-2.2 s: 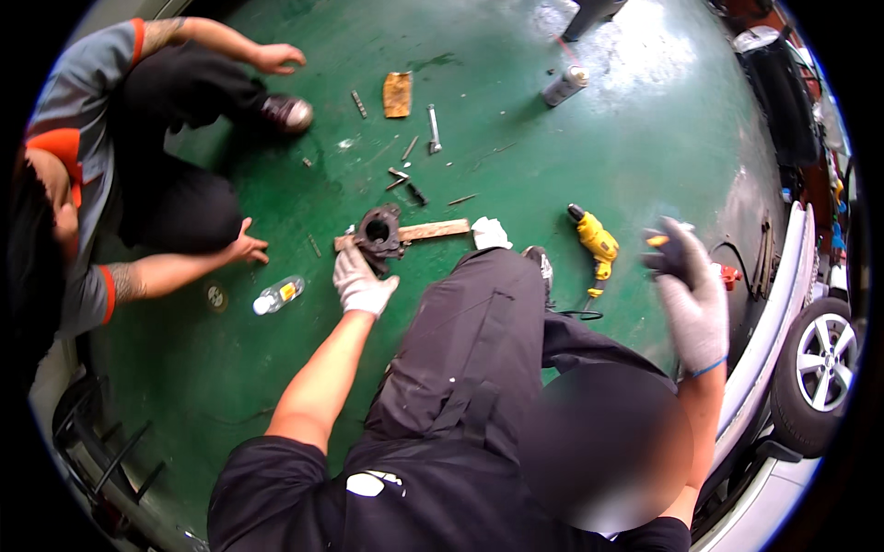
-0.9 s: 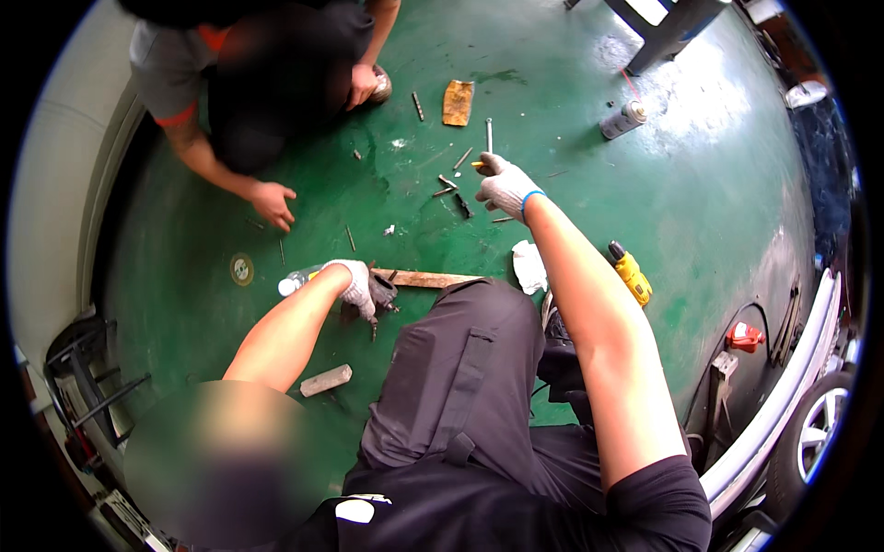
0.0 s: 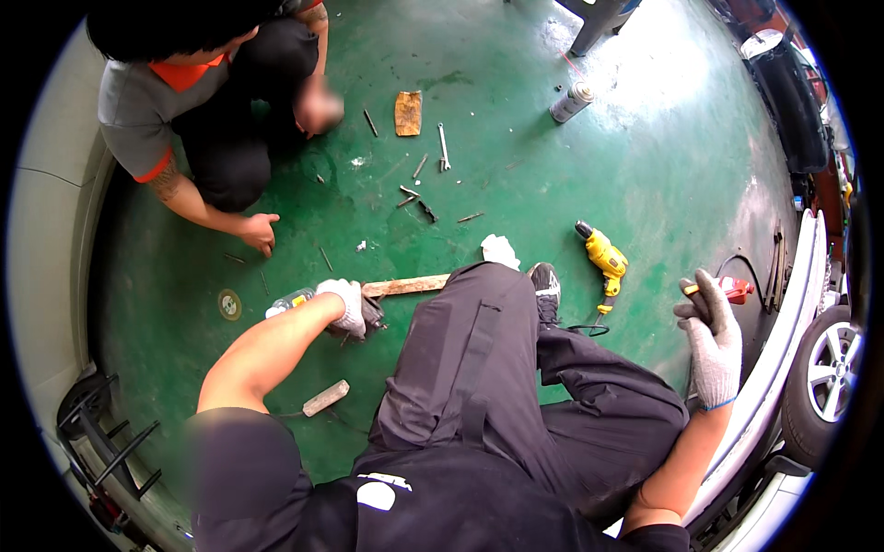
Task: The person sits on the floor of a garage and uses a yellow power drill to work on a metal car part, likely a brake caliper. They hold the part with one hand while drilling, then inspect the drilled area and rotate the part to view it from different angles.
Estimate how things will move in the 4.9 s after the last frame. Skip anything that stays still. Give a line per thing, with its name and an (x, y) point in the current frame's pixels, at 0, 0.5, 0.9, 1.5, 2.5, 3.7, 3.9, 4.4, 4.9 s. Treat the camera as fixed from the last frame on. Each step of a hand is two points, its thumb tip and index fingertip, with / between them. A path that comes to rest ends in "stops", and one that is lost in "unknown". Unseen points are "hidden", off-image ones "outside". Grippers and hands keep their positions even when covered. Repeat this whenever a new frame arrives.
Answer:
cast metal turbo housing: (366, 315) (374, 296) (378, 294) (383, 309) (377, 285) (373, 294) (371, 293) (370, 289) (375, 286)
cigarette: (692, 288) (691, 294) (685, 293) (674, 294) (673, 289) (676, 289) (676, 289) (675, 292) (669, 299)
left hand: (360, 339)/(348, 298) (353, 302)/(362, 304) (359, 308)/(380, 314) (361, 326)/(378, 324) (368, 325)/(340, 258) (337, 340)/(324, 246) (336, 337)/(323, 247) (335, 333)/(329, 245) (346, 329)/(342, 247)
right hand: (692, 324)/(700, 274) (691, 327)/(695, 281) (689, 324)/(689, 280) (682, 322)/(680, 280) (680, 319)/(678, 275) unknown

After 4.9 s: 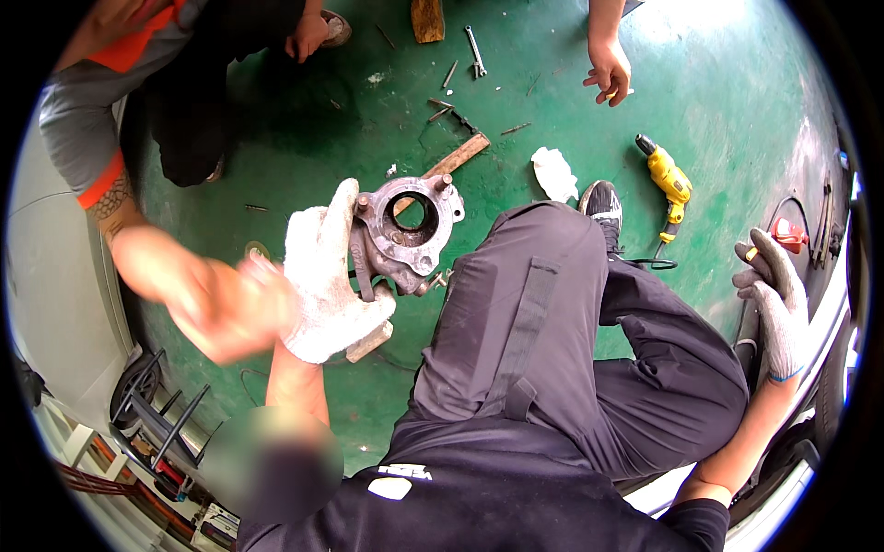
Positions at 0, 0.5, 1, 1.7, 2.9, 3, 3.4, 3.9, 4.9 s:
cast metal turbo housing: (405, 230) (410, 223) (407, 215) (395, 219) (556, 211) (578, 217) (616, 250) (614, 273) (586, 280)
cigarette: (751, 254) (749, 257) (748, 254) (749, 253) (765, 255) (765, 254) (763, 256) (760, 258) (736, 205)
left hand: (374, 285)/(354, 186) (384, 270)/(361, 182) (389, 268)/(356, 185) (382, 289)/(385, 210) (537, 279)/(530, 203) (541, 297)/(543, 203) (583, 331)/(573, 195) (574, 346)/(566, 209) (554, 356)/(537, 225)
right hand: (757, 291)/(757, 233) (756, 292)/(753, 237) (756, 290)/(754, 235) (756, 295)/(754, 235) (765, 320)/(766, 238) (765, 318)/(765, 235) (763, 317)/(763, 237) (761, 319)/(758, 238) (746, 268)/(731, 188)

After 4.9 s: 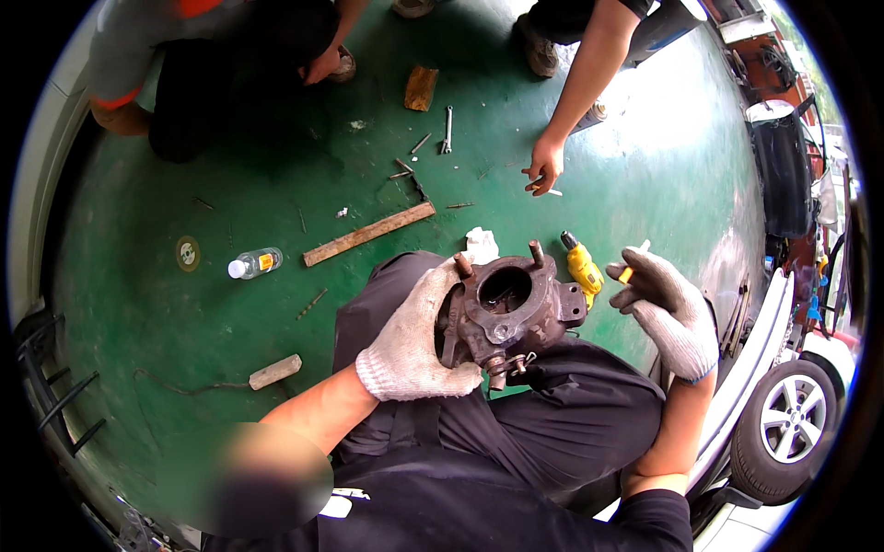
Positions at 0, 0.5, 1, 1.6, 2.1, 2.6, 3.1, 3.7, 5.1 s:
cast metal turbo housing: (508, 309) (428, 278) (441, 263) (442, 273) (411, 248) (343, 231) (377, 241) (451, 272) (276, 319)
cigarette: (633, 265) (574, 212) (591, 225) (594, 228) (591, 233) (593, 235) (595, 233) (579, 371) (458, 479)
left hand: (477, 369)/(476, 264) (411, 365)/(408, 252) (422, 345)/(417, 241) (427, 351)/(417, 239) (402, 307)/(398, 236) (323, 289)/(326, 276) (366, 301)/(386, 251) (439, 343)/(418, 238) (302, 376)/(207, 329)
right hand: (640, 311)/(630, 254) (591, 257)/(567, 205) (606, 270)/(587, 219) (608, 270)/(588, 221) (608, 272)/(587, 224) (607, 275)/(585, 226) (609, 276)/(587, 224) (589, 441)/(538, 378) (423, 145)/(415, 139)

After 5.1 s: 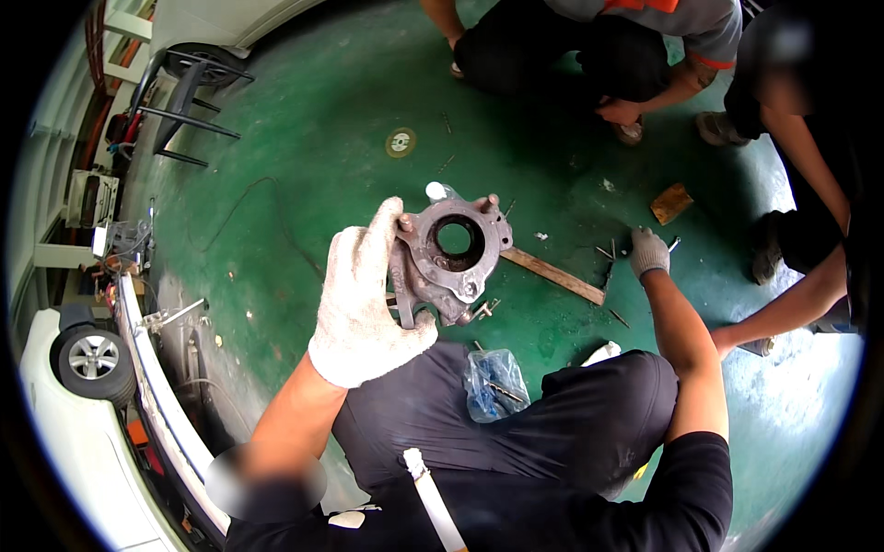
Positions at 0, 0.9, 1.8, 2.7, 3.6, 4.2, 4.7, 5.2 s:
cast metal turbo housing: (449, 257) (420, 277) (446, 285) (436, 297) (431, 295) (425, 298) (435, 298) (445, 311)
spiral steel screw extractor bit: hidden (529, 122) (627, 167) (567, 177) (523, 209) (519, 226) (524, 220) (527, 223)
left hand: (414, 312)/(391, 205) (397, 325)/(365, 230) (412, 328)/(401, 233) (398, 337)/(389, 246) (395, 339)/(376, 246) (393, 348)/(362, 257) (400, 340)/(384, 259) (400, 343)/(404, 289)
right hand: (637, 245)/(636, 234) (573, 94)/(546, 90) (669, 145)/(623, 120) (620, 143)/(574, 136) (566, 161)/(524, 157) (559, 191)/(522, 173) (568, 185)/(533, 171) (587, 178)/(541, 168)

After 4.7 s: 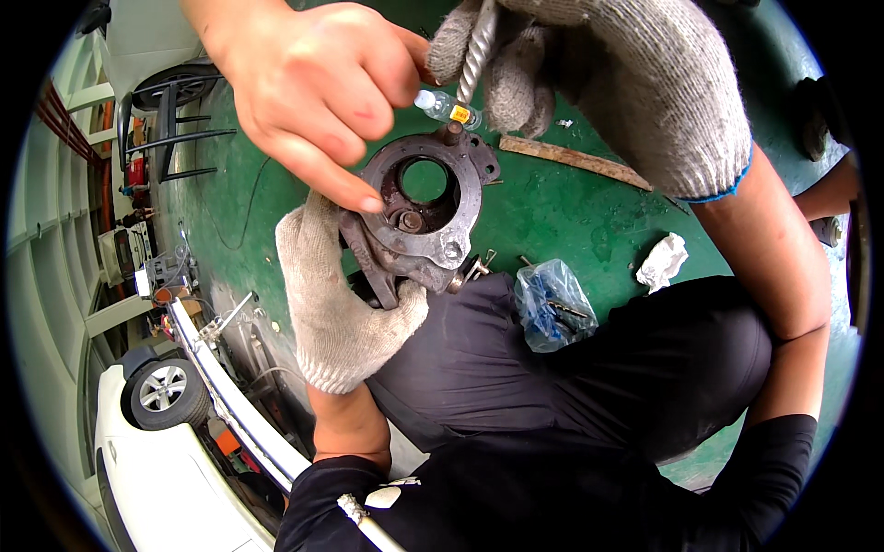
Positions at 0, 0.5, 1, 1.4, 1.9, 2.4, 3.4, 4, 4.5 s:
cast metal turbo housing: (418, 213) (442, 227) (449, 224) (444, 183) (532, 111) (566, 130) (571, 140) stops
spiral steel screw extractor bit: (477, 52) (479, 53) (486, 50) hidden hidden hidden hidden (633, 246) (633, 246)
left hand: (404, 276)/(341, 181) (405, 279)/(383, 211) (410, 269)/(373, 191) (418, 254)/(360, 131) (508, 146)/(495, 66) (545, 153)/(544, 95) (549, 176)/(537, 109) (534, 168)/(519, 113) (364, 312)/(354, 322)
right hand: outside outside outside (692, 58)/(661, 47) (640, 264)/(635, 264) (645, 260)/(647, 259) (642, 254)/(654, 251) (643, 262)/(642, 259) (634, 486)/(629, 483)

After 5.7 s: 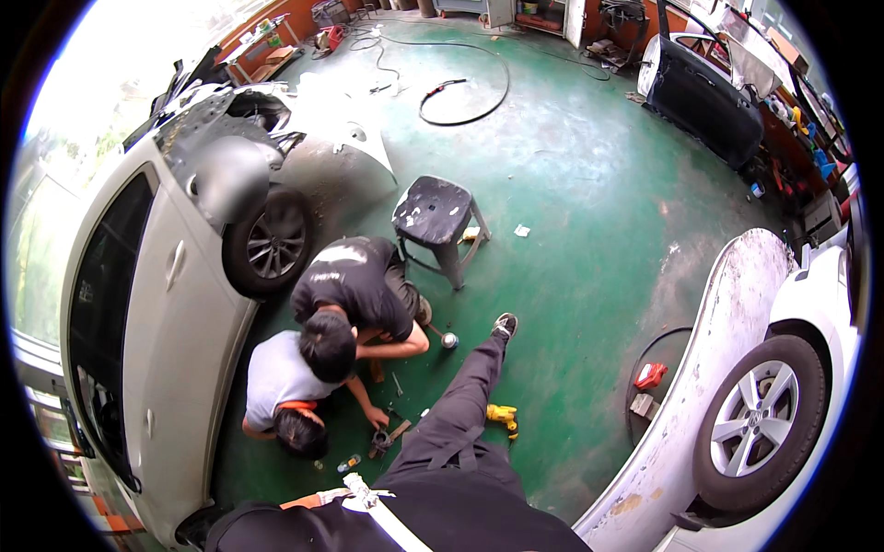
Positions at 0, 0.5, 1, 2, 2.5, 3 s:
left hand: (413, 433)/(413, 437) (441, 278)/(441, 284) (469, 270)/(468, 277) (482, 138)/(486, 146) (396, 82)/(396, 87) (339, 105)/(338, 113)
right hand: (549, 429)/(549, 428) (568, 310)/(568, 311) (547, 218)/(547, 220) (563, 118)/(564, 120) (524, 82)/(522, 83) (430, 24)/(428, 27)

